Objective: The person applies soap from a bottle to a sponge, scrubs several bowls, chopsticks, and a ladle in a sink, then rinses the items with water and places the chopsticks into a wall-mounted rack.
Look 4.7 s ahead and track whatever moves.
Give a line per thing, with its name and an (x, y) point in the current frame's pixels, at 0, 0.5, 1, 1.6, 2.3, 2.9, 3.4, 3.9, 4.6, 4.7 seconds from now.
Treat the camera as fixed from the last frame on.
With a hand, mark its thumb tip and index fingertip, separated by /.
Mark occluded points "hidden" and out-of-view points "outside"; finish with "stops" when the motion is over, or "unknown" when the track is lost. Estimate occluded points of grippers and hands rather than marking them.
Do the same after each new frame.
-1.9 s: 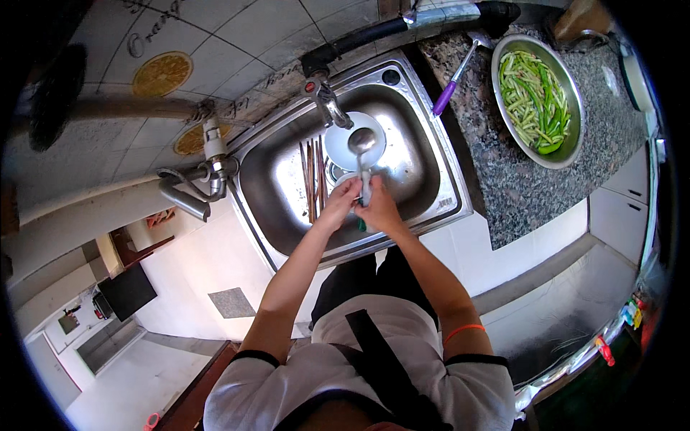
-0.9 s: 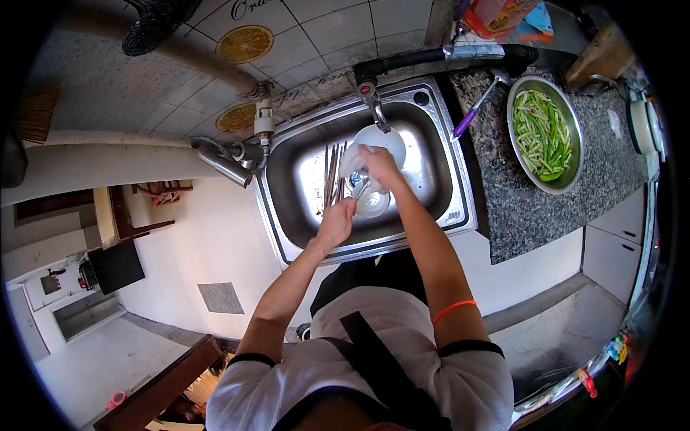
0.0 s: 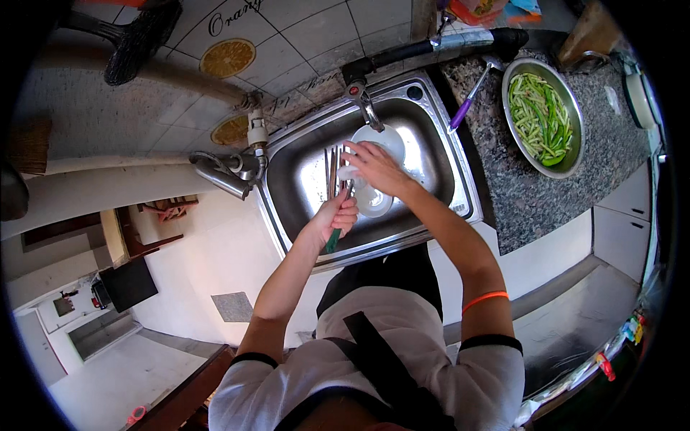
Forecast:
green-handled metal ladle: (344, 200) (347, 193) (324, 203) (343, 184) stops
purple-handled metal ladle: (474, 91) (474, 91) (474, 91) (464, 79) (342, 184) (359, 201) (361, 194) stops
white dishcloth: (349, 169) (356, 175) (404, 184) (412, 189) (401, 184) (363, 157) (380, 162) (374, 163) (370, 167) (379, 162)
left hand: (346, 189)/(341, 206) (345, 181)/(344, 200) (326, 193)/(332, 198) (325, 202)/(324, 198) (344, 212)/(345, 220) (356, 217)/(349, 223) (352, 226)/(345, 230) (349, 225)/(341, 227) (361, 219)/(354, 225) (358, 222)/(353, 231)
right hand: (357, 172)/(349, 160) (359, 161)/(350, 163) (405, 172)/(409, 164) (440, 117)/(440, 117) (407, 200)/(413, 183) (362, 181)/(369, 166) (376, 150)/(381, 146) (370, 177)/(377, 165) (371, 137)/(371, 145) (382, 133)/(378, 144)

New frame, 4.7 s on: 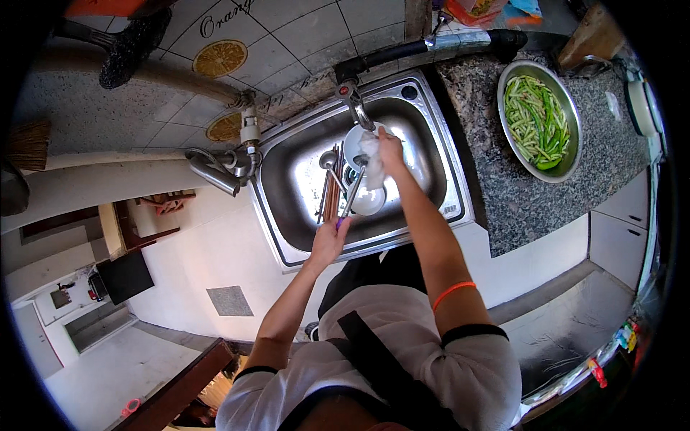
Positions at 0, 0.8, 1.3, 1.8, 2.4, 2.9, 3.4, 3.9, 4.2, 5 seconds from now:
purple-handled metal ladle: (353, 192) (343, 199) (349, 198) (339, 186) (340, 189) (364, 191) (377, 184) (375, 180) (373, 178) (379, 181)
white dishcloth: (373, 161) (355, 162) (358, 171) (360, 199) (378, 160) (391, 174) (391, 174) (413, 165) (408, 172) (365, 153)
left hand: (349, 220)/(344, 229) (334, 210)/(334, 223) (341, 212)/(342, 229) (329, 205)/(332, 221) (334, 208)/(334, 220) (364, 200)/(364, 208) (381, 191)/(384, 196) (379, 188)/(386, 187) (377, 189)/(385, 188) (382, 194)/(391, 190)
right hand: (377, 132)/(373, 142) (355, 165)/(343, 149) (362, 154)/(358, 154) (350, 176)/(350, 175) (383, 147)/(395, 137) (363, 119)/(364, 98) (384, 103)/(378, 92) (426, 166)/(428, 155) (414, 171)/(415, 170) (375, 153)/(376, 146)

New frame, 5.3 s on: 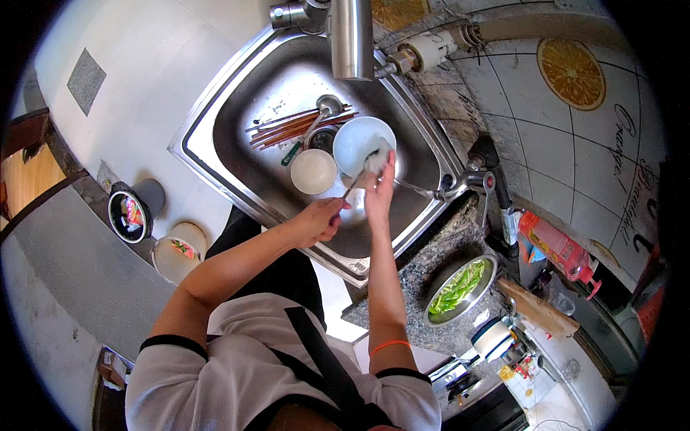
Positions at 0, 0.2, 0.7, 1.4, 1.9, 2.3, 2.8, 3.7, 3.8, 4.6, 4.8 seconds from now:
purple-handled metal ladle: (353, 186) (357, 198) (364, 202) (333, 180) (357, 198) (355, 193) (378, 185) (374, 195) (372, 198) (340, 173) (383, 161)
white dishcloth: (374, 162) (389, 157) (376, 176) (402, 171) (395, 158) (380, 168) (353, 208) stops
left hand: (340, 201)/(350, 211) (343, 212)/(352, 227) (354, 219)/(354, 236) (323, 198)/(324, 215) (345, 213)/(339, 233) (346, 209)/(340, 228) (363, 205)/(355, 196) (372, 183)/(376, 181) (386, 183)/(386, 183) (389, 191)/(374, 186) (397, 166)/(386, 171)
right hand: (375, 170)/(382, 160) (379, 171)/(392, 154) (394, 169)/(388, 162) (399, 178)/(409, 170) (384, 158)/(393, 149) (387, 161)/(377, 154) (392, 175)/(384, 173) (385, 185)/(377, 184) (380, 190)/(371, 187) (404, 174)/(394, 168) (408, 181)/(399, 171)

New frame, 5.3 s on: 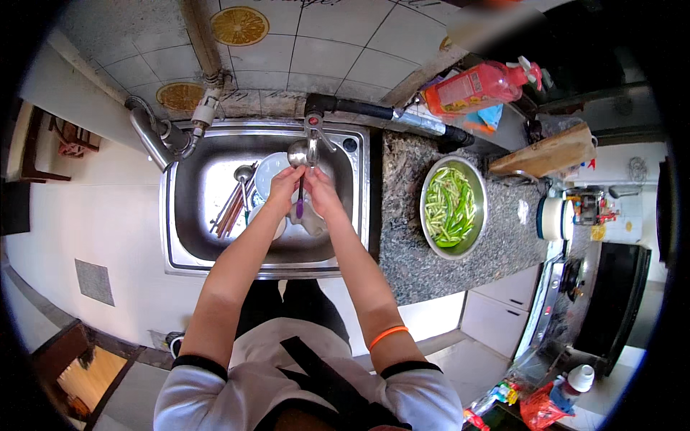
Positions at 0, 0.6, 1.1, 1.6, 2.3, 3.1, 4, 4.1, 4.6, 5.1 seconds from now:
green-handled metal ladle: (245, 194) (245, 194) (245, 194) (245, 194) (245, 194) (256, 187) (284, 203) (282, 199) (288, 208) (299, 214)
purple-handled metal ladle: (300, 178) (310, 187) (300, 208) (345, 176) hidden hidden hidden hidden hidden hidden
white dishcloth: (310, 220) (310, 220) (310, 220) (310, 220) (310, 220) (310, 220) (310, 220) (308, 220) (315, 197) (295, 192)
left hand: (304, 169)/(303, 170) (305, 162)/(313, 163) (294, 195)/(294, 194) (271, 202)/(269, 192) (261, 210)/(256, 203) (227, 229)/(229, 226) (286, 209)/(288, 214) (286, 205)/(289, 209) (288, 224)/(292, 232) (303, 228)/(304, 236)
right hand: (308, 172)/(304, 167) (324, 181)/(320, 175) (300, 216)/(311, 204) (371, 184)/(360, 162) unknown

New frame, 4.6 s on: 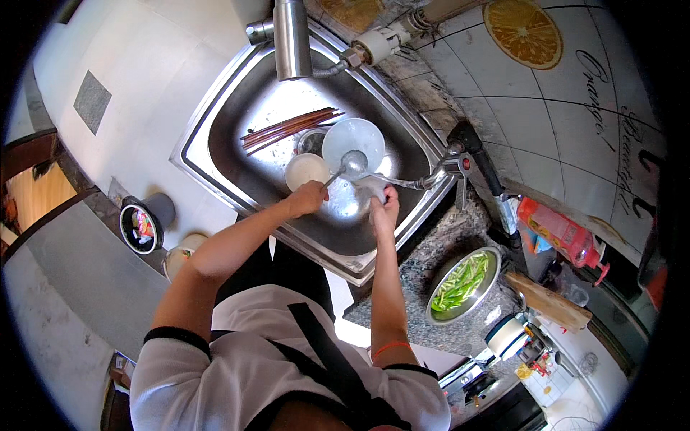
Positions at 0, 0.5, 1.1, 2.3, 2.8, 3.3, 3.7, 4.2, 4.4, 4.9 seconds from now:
green-handled metal ladle: (336, 176) (347, 193) (354, 184) (351, 174) (367, 181) (365, 173) (343, 181) (353, 180) (342, 184) (365, 192)
white dishcloth: (373, 191) (365, 176) (357, 198) (352, 206) stops
left hand: (326, 191)/(324, 199) (341, 210)/(335, 216) (347, 193)/(341, 198) (355, 174)/(352, 173) (397, 169)/(392, 170) (363, 173)/(359, 176) (353, 170)/(348, 182) (350, 179)/(357, 191) (334, 186)/(336, 194) (345, 192)/(349, 197)
right hand: (371, 197)/(376, 190) (361, 174)/(370, 153) (357, 187)/(352, 182) (401, 162)/(388, 160) (407, 181)/(406, 169) (406, 173)/(406, 165) (379, 169)/(373, 164) (382, 163)/(379, 165) (372, 178)/(374, 176) (373, 185)/(381, 172)

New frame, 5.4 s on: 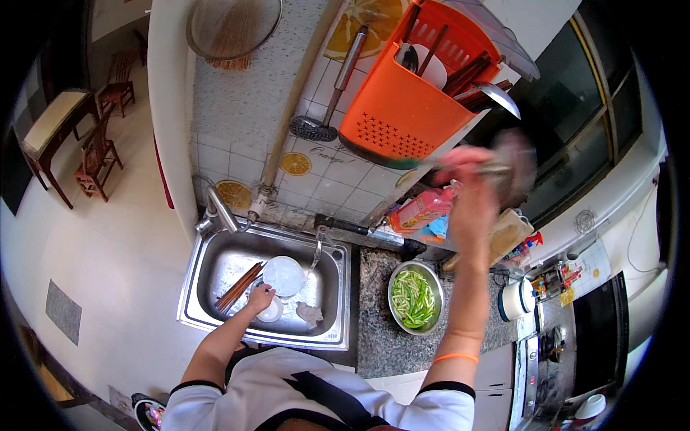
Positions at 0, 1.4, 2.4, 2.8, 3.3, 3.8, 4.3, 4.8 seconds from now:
large pale blue bowl: (282, 276) (282, 276) (282, 276) (276, 274) (250, 264) stops
small white bowl: (270, 308) (270, 308) (270, 308) (270, 308) (270, 308) (251, 312) (233, 306) (236, 310)
bunch of brown chopsticks: (240, 287) (240, 287) (242, 284) (240, 282) (225, 278) stops
left hand: (274, 291)/(269, 288) (267, 299)/(263, 297) (231, 299)/(227, 297) (232, 302)/(227, 296) (226, 294)/(219, 290) (238, 309)/(237, 310) (251, 305)/(248, 302) (265, 303)/(260, 297)

